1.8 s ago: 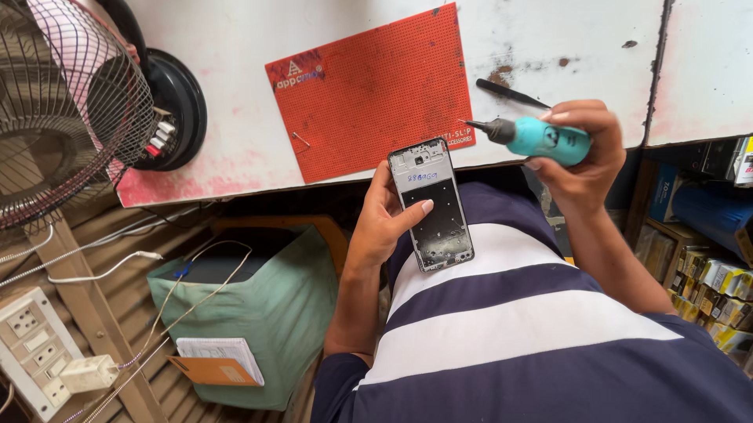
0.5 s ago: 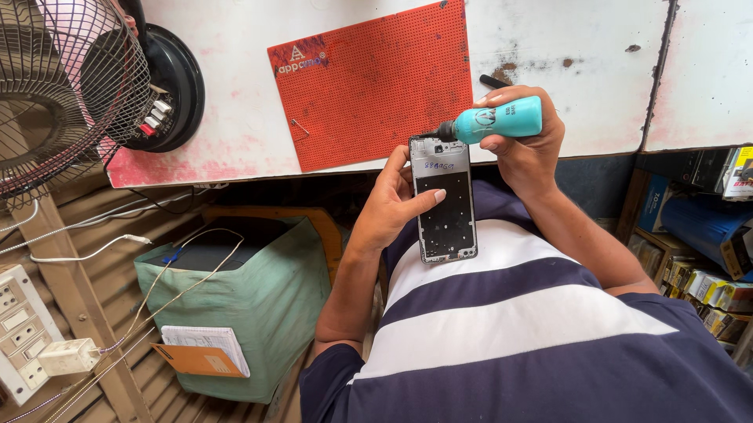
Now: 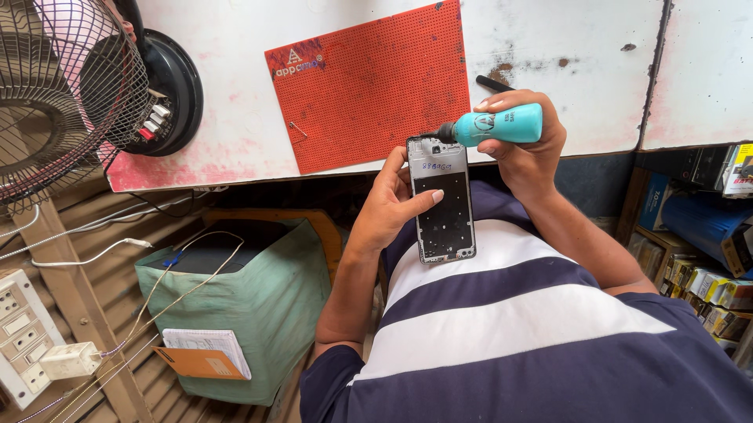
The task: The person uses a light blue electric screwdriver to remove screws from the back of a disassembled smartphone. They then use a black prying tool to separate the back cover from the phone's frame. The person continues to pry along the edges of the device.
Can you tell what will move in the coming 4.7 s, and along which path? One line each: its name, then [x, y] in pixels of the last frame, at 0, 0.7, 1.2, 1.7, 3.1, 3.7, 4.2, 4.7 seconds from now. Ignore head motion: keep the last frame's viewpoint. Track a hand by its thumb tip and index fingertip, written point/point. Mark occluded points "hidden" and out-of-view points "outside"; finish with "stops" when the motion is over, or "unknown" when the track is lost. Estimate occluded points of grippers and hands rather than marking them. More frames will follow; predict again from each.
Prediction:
disassembled smartphone frame: [441, 199] [440, 198] [439, 198] [439, 197] [434, 194] [421, 203] [425, 207] [428, 208]
light blue bottle with black nozzle: [492, 126] [499, 128] [499, 126] [510, 127] [563, 82] [575, 69] [550, 98] [508, 124]
left hand: [439, 196]/[431, 152] [438, 194]/[428, 151] [438, 194]/[428, 151] [438, 194]/[430, 150] [429, 187]/[421, 147] [415, 181]/[407, 149] [418, 187]/[426, 156] [422, 185]/[426, 153]
right hand: [480, 148]/[499, 110] [487, 150]/[505, 110] [490, 150]/[507, 111] [499, 149]/[518, 110] [555, 97]/[590, 80] [559, 75]/[588, 55] [552, 117]/[571, 62] [502, 143]/[522, 93]

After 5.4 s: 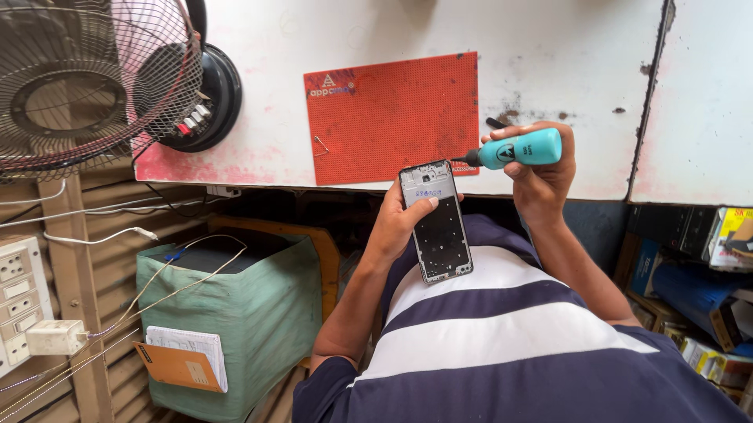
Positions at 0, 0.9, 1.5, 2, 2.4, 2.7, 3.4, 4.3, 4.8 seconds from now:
disassembled smartphone frame: [437, 221] [437, 216] [416, 204] [419, 207] [409, 227] [402, 246] [411, 249] stops
light blue bottle with black nozzle: [514, 150] [576, 125] [605, 100] [582, 93] [574, 85] stops
black tweezers: [498, 125] [498, 125] [498, 125] [498, 125] [498, 125] [519, 128] [451, 176] [452, 179] [451, 182]
left hand: [432, 201]/[438, 172] [386, 173]/[453, 182] [375, 163]/[432, 167] [382, 161]/[440, 171] [392, 179]/[440, 197] [397, 195]/[439, 223] [415, 198]/[451, 207] [418, 198]/[452, 216] [418, 198]/[451, 216]
right hand: [512, 166]/[530, 131] [593, 129]/[595, 103] [607, 110]/[620, 111] [560, 98]/[598, 75] [529, 150]/[538, 133] [532, 144]/[525, 121] [458, 190]/[457, 176] [459, 196]/[460, 179] [461, 201]/[463, 182]

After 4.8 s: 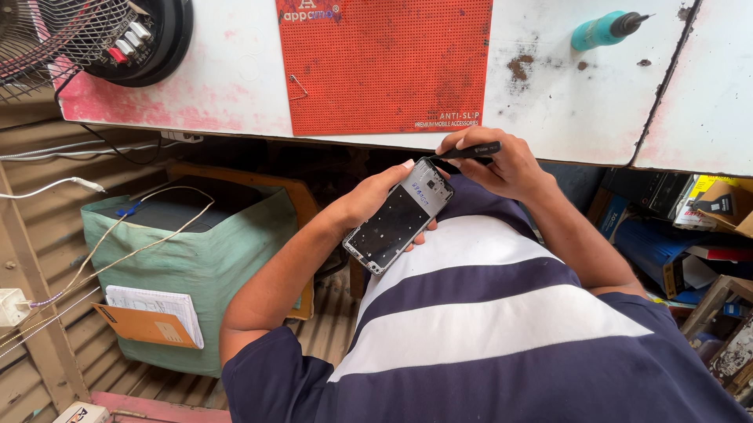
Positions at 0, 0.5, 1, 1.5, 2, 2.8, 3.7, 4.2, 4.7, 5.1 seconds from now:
black tweezers: [466, 153] [472, 168] [480, 179] [484, 177] [461, 151] [460, 151] [476, 165] [483, 171] [483, 176] [491, 174]
left hand: [408, 160]/[444, 180] [406, 160]/[442, 181] [403, 157]/[441, 174] [400, 157]/[441, 172] [406, 159]/[439, 187] [407, 159]/[436, 198] [407, 158]/[439, 184] [403, 156]/[440, 172] stops
right hand: [457, 164]/[463, 144] [464, 177]/[471, 158] [472, 187]/[476, 167] [476, 188]/[480, 166] [450, 160]/[453, 141] [453, 162]/[456, 142] [462, 172]/[472, 154] [468, 177]/[476, 160] [469, 183]/[480, 166] [472, 181]/[487, 164]

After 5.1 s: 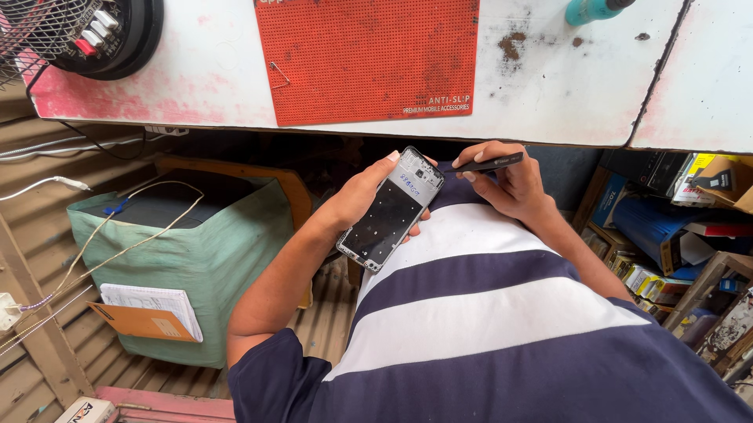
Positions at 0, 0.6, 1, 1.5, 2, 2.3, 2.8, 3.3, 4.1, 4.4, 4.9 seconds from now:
right hand: [466, 172]/[480, 154] [457, 180]/[469, 169] [456, 177]/[468, 166] [459, 182]/[472, 171] [458, 178]/[470, 169] [457, 178]/[470, 168] [459, 177]/[470, 170] [456, 176]/[468, 166] [458, 181]/[468, 172] stops

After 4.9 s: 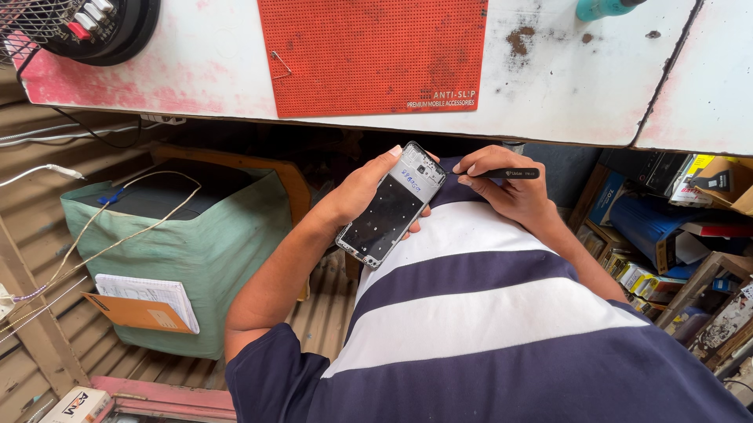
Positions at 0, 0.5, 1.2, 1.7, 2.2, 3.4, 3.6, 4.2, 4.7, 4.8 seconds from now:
disassembled smartphone frame: [391, 206] [392, 206] [391, 207] [391, 205] [410, 165] [417, 54] stops
black tweezers: [500, 173] [496, 167] [486, 169] [493, 173] [546, 158] [515, 101] [505, 122] [495, 120] [477, 90] [472, 72]
left hand: [395, 146]/[432, 161] [398, 148]/[432, 168] [398, 147]/[432, 169] [394, 145]/[433, 160] [355, 122]/[431, 114] [410, 29]/outside stops
right hand: [461, 181]/[471, 171] [459, 174]/[469, 162] [454, 175]/[464, 165] [463, 183]/[471, 173] [500, 162]/[519, 144] [495, 101]/[497, 87] [484, 112]/[485, 101] [476, 114]/[477, 103] [461, 83]/[461, 68] [457, 66]/[454, 51]

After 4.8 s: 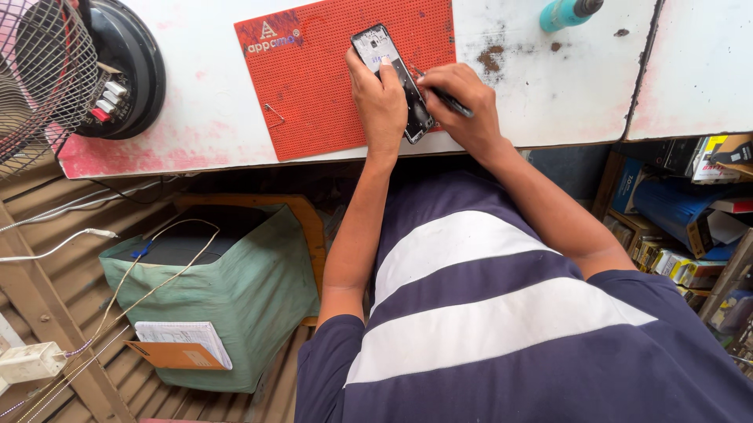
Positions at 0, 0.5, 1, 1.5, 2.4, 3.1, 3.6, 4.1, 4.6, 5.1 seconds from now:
black tweezers: [445, 98] [418, 42] [436, 24] [423, 10] [405, 13] [410, 11] [399, 12] [405, 19] [419, 24] [434, 25]
right hand: [430, 94]/[424, 81] [401, 41]/[397, 27] [409, 25]/[408, 13] [399, 24]/[404, 16] [384, 9]/[390, 6] [396, 7]/[401, 11] [395, 8]/[391, 5] [403, 22]/[404, 17] [407, 36]/[411, 24] [416, 44]/[419, 34]

